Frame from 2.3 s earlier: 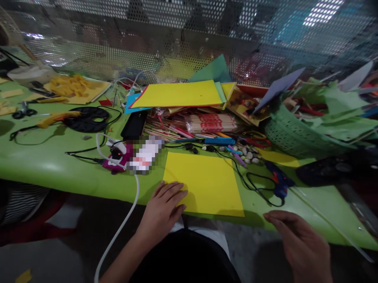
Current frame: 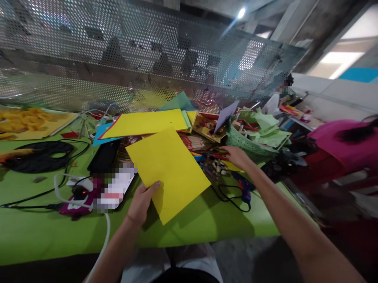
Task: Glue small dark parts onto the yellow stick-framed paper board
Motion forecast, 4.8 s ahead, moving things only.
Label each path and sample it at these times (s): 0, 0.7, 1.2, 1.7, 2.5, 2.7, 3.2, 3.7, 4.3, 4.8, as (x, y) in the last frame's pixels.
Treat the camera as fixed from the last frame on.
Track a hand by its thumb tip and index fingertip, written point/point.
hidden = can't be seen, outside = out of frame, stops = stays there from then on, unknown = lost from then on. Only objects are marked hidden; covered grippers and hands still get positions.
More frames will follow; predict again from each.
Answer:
scissors with red and yellow handles: (220, 153) (223, 152) (242, 190) (235, 201) (234, 200) (233, 200) (233, 200) (232, 199) stops
right hand: (226, 154)/(219, 149) (230, 156)/(221, 147) (243, 193)/(228, 182) (232, 203)/(219, 192) (232, 203)/(219, 193) (231, 203)/(220, 194) (230, 203)/(221, 194) (228, 203)/(219, 193) (226, 202)/(218, 193) (224, 201)/(219, 193)

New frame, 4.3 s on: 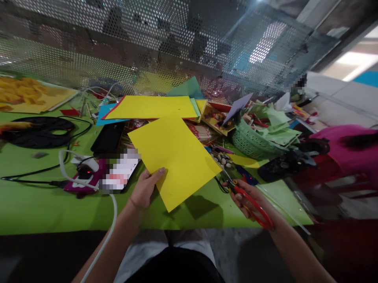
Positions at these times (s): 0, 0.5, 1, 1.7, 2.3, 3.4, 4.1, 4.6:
yellow paper sheet: (174, 160) (175, 160) (179, 164) (180, 164) (183, 166) (183, 167) (184, 168) (185, 170)
left hand: (167, 169)/(167, 164) (166, 169)/(167, 165) (169, 172)/(170, 168) (169, 172)/(171, 169) (171, 175)/(173, 171) (172, 175)/(174, 171) (172, 174)/(173, 170) (173, 177)/(175, 172)
right hand: (233, 193)/(224, 184) (231, 192)/(224, 184) (229, 190)/(223, 182) (228, 189)/(224, 182) (227, 188)/(225, 183) (229, 190)/(227, 189) (226, 188)/(222, 181) (223, 187)/(222, 183)

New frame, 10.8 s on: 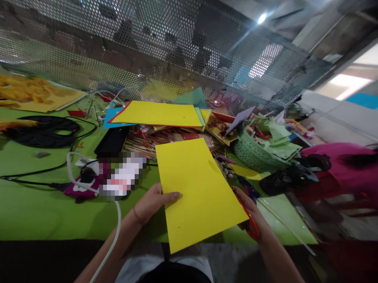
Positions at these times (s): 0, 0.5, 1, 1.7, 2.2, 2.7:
yellow paper sheet: (197, 190) (197, 191) (197, 192) (199, 195) (199, 195) (201, 198)

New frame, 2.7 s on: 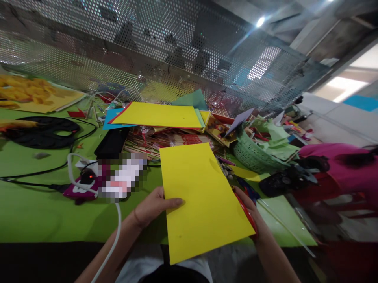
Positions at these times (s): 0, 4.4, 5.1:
yellow paper sheet: (201, 199) (204, 208) (165, 171)
scissors with red and yellow handles: (248, 216) (240, 201) (218, 146)
left hand: (184, 203)/(188, 196) (184, 215)/(191, 206) (160, 177)/(156, 165)
right hand: (231, 200)/(227, 188) (230, 191)/(224, 177) (222, 151)/(216, 142)

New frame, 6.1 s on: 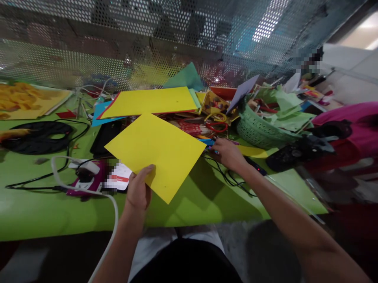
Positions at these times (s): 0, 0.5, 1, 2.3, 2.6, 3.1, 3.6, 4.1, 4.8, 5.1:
yellow paper sheet: (157, 154) (162, 157) (175, 171) (183, 198) (178, 196) stops
thin wooden stick: hidden hidden hidden hidden hidden (154, 141) (184, 165) (178, 169) stops
left hand: (154, 165)/(148, 156) (158, 167)/(154, 158) (178, 179)/(177, 180) (189, 198)/(188, 183) (189, 178)/(185, 174) (185, 179)/(184, 176) (185, 197)/(185, 177) (180, 197)/(178, 176) stops
right hand: (212, 152)/(212, 154) (209, 180)/(201, 179) (276, 244)/(274, 237) (198, 175)/(191, 171) (166, 144)/(164, 145) (159, 139)/(161, 140) (196, 164)/(195, 164) (194, 168)/(193, 169) stops

